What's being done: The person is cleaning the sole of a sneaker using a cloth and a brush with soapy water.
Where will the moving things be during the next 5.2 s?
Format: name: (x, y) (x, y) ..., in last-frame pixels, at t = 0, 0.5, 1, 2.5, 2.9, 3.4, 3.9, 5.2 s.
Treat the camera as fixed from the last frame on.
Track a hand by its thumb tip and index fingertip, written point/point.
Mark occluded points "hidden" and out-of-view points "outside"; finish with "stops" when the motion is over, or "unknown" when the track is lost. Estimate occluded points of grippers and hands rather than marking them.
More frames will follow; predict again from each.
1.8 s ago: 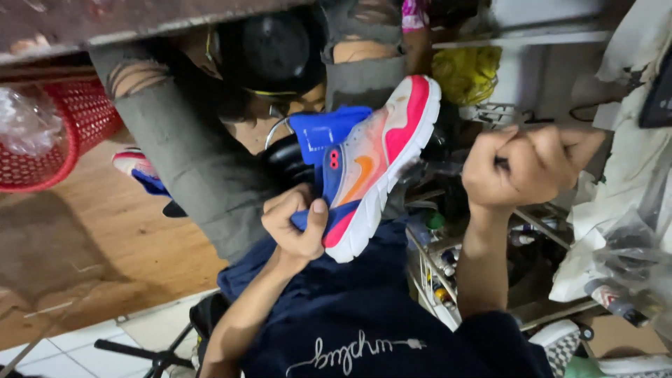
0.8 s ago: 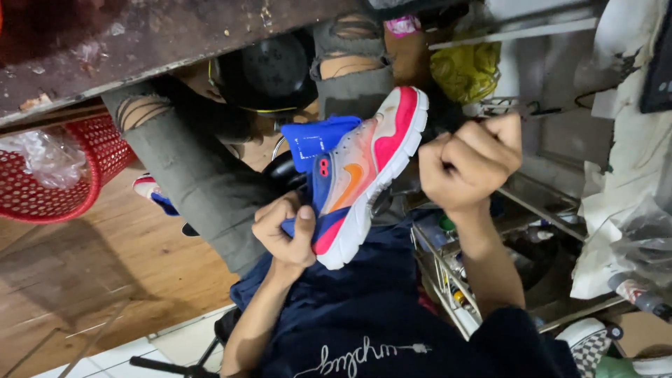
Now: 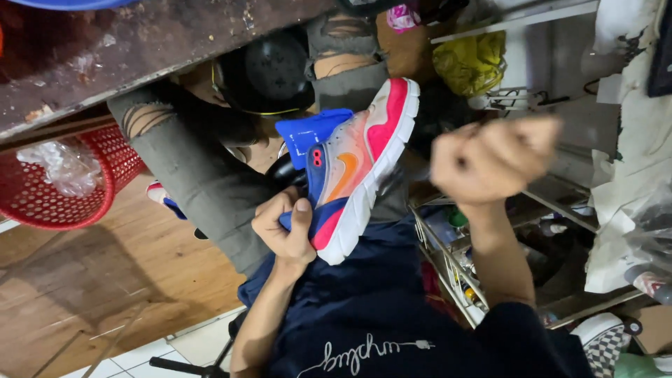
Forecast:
black-handled cleaning brush: (420, 173) (429, 157) (437, 154) (432, 156) (409, 169) (414, 168) (407, 174) (401, 174)
left hand: (303, 202)/(289, 231) (304, 199)/(291, 228) (307, 194)/(289, 225) (302, 188)/(285, 220) (296, 187)/(279, 219) (297, 193)/(282, 223) (296, 194)/(278, 225) (291, 190)/(275, 222)
right hand: (480, 126)/(472, 162) (484, 115)/(475, 150) (490, 113)/(484, 154) (490, 112)/(483, 155) (475, 113)/(471, 158) (477, 117)/(473, 161) (473, 113)/(475, 158) (465, 110)/(469, 153)

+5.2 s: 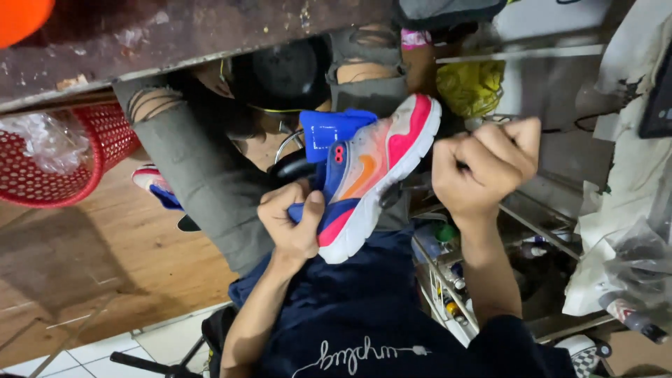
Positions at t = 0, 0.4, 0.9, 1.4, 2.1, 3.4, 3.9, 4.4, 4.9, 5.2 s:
black-handled cleaning brush: (422, 181) (456, 159) (455, 163) (439, 168) (418, 187) (426, 187) (419, 202) (427, 187) (438, 180) (433, 195)
left hand: (315, 186)/(293, 216) (316, 189)/(295, 219) (314, 192)/(295, 220) (311, 187)/(293, 218) (320, 195)/(300, 223) (317, 192)/(298, 221) (320, 191)/(302, 221) (322, 194)/(304, 223) (318, 197)/(298, 223) (319, 198)/(298, 224)
right hand: (492, 126)/(493, 168) (499, 125)/(503, 165) (510, 138)/(500, 175) (498, 134)/(488, 166) (475, 142)/(477, 173) (470, 147)/(469, 178) (451, 155)/(456, 185) (459, 151)/(462, 186) (477, 153)/(475, 185) (487, 157)/(477, 184)

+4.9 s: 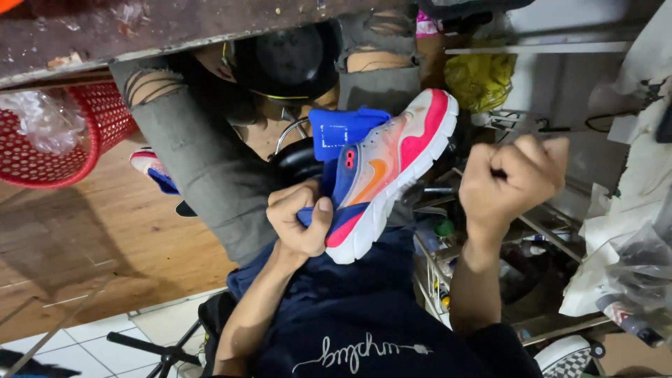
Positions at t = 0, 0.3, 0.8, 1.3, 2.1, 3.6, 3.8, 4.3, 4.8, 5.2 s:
black-handled cleaning brush: (448, 182) (442, 196) (452, 183) (436, 196) (444, 186) (438, 207) (464, 183) (475, 168) (444, 203) (434, 184)
right hand: (491, 156)/(487, 189) (501, 160)/(489, 188) (508, 156)/(500, 195) (476, 158)/(468, 189) (484, 152)/(479, 185) (506, 165)/(494, 199) (528, 162)/(512, 197) (545, 151)/(524, 191) (513, 164)/(495, 195) (489, 135)/(485, 174)

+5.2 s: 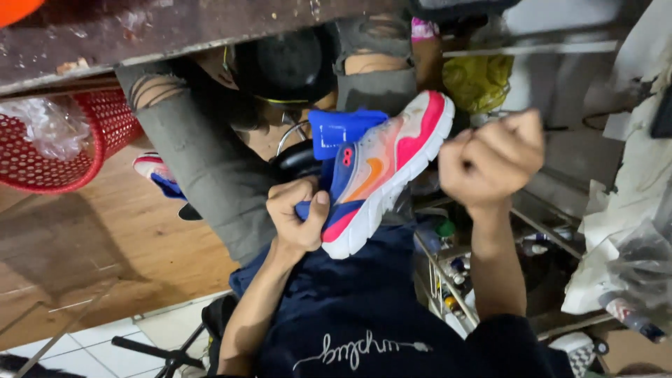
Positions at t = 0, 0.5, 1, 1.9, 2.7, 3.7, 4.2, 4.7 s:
black-handled cleaning brush: (430, 185) (436, 187) (451, 171) (454, 175) (452, 171) (408, 229) (430, 201) (401, 233)
left hand: (321, 193)/(302, 217) (321, 183)/(300, 212) (316, 181)/(297, 211) (318, 182)/(299, 212) (318, 185)/(302, 215) (339, 199)/(311, 219) (329, 198)/(303, 217) (332, 200)/(313, 224)
right hand: (482, 136)/(479, 174) (508, 138)/(497, 175) (523, 146)/(501, 179) (519, 145)/(501, 177) (503, 138)/(493, 165) (444, 164)/(449, 209) (472, 162)/(468, 193) (443, 171)/(442, 211)

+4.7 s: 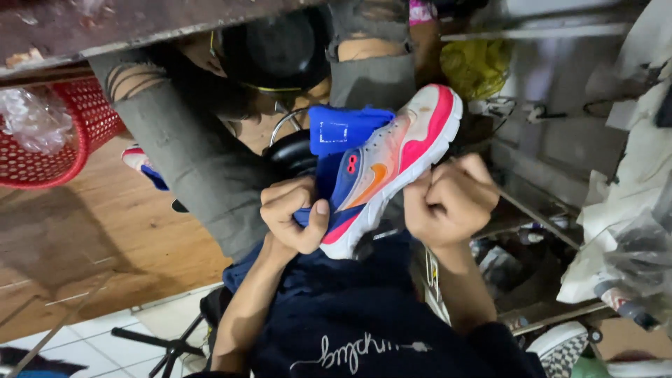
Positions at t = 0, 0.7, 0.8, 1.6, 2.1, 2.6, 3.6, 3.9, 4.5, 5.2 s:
black-handled cleaning brush: (397, 230) (431, 190) (413, 209) (487, 153) (477, 139) (448, 171) (425, 195) (419, 203) (423, 201) (421, 182)
left hand: (324, 198)/(305, 222) (318, 197)/(299, 221) (318, 196)/(299, 219) (312, 186)/(290, 210) (317, 187)/(294, 211) (321, 187)/(299, 214) (318, 205)/(308, 227) (316, 203)/(305, 226) (309, 196)/(302, 221) (303, 187)/(293, 215)
right hand: (442, 165)/(441, 208) (469, 149)/(465, 183) (462, 155)/(458, 193) (568, 112)/(544, 153) (533, 88)/(524, 126) (512, 110)/(505, 156) (479, 145)/(477, 177) (471, 152)/(467, 185) (473, 149)/(465, 188) (470, 128)/(466, 173)

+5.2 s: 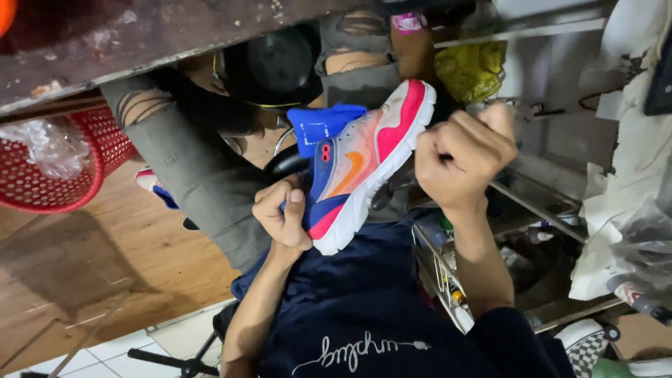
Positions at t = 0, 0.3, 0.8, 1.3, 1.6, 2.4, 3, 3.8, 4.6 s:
pink, blue and white sneaker: (362, 167) (365, 164) (366, 165) (365, 168) (363, 166) (361, 167) (361, 169) (359, 169) (262, 185)
black-handled cleaning brush: (408, 180) (421, 170) (431, 170) (410, 202) (415, 180) (414, 192) (419, 184) (428, 180) (485, 157)
left hand: (298, 190)/(291, 218) (303, 190)/(295, 218) (306, 191)/(296, 218) (304, 191)/(296, 219) (301, 189)/(293, 217) (304, 188)/(293, 217) (302, 191)/(291, 222) (298, 187)/(293, 218) (197, 234)/(199, 258)
right hand: (450, 125)/(450, 168) (458, 123)/(464, 163) (471, 126)/(470, 163) (448, 148)/(449, 186) (451, 139)/(453, 175) (447, 148)/(448, 180) (457, 147)/(454, 180) (470, 147)/(468, 176) (474, 119)/(462, 153)

